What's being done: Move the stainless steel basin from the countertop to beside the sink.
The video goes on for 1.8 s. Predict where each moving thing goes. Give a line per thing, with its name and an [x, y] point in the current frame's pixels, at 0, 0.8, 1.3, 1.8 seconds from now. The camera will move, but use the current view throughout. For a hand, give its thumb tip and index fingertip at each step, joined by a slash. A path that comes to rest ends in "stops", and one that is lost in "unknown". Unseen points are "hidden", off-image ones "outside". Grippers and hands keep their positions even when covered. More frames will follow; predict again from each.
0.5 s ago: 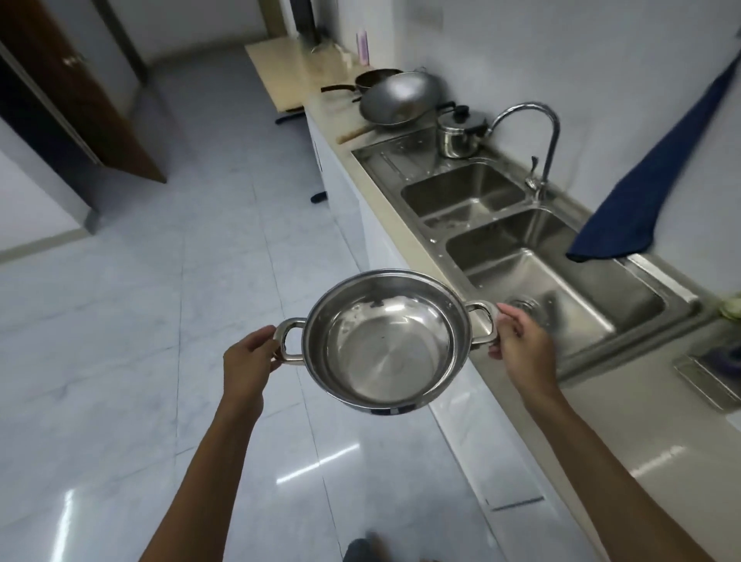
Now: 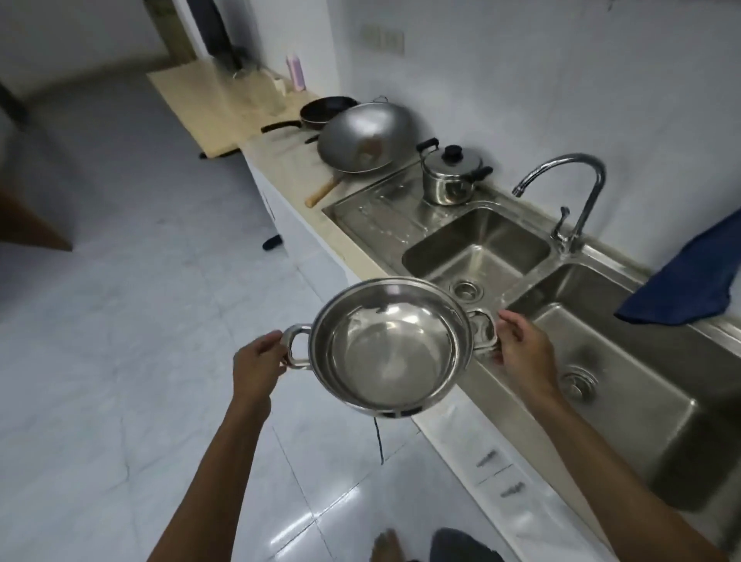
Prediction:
stainless steel basin with two handles: [391, 346] [378, 197] stops
left hand: [289, 345]/[292, 337] [326, 179]/[328, 182] [344, 172]/[347, 175] [347, 177]/[349, 179]
right hand: [501, 323]/[495, 313] [443, 194]/[448, 200] [438, 202]/[442, 207] [435, 207]/[440, 212]

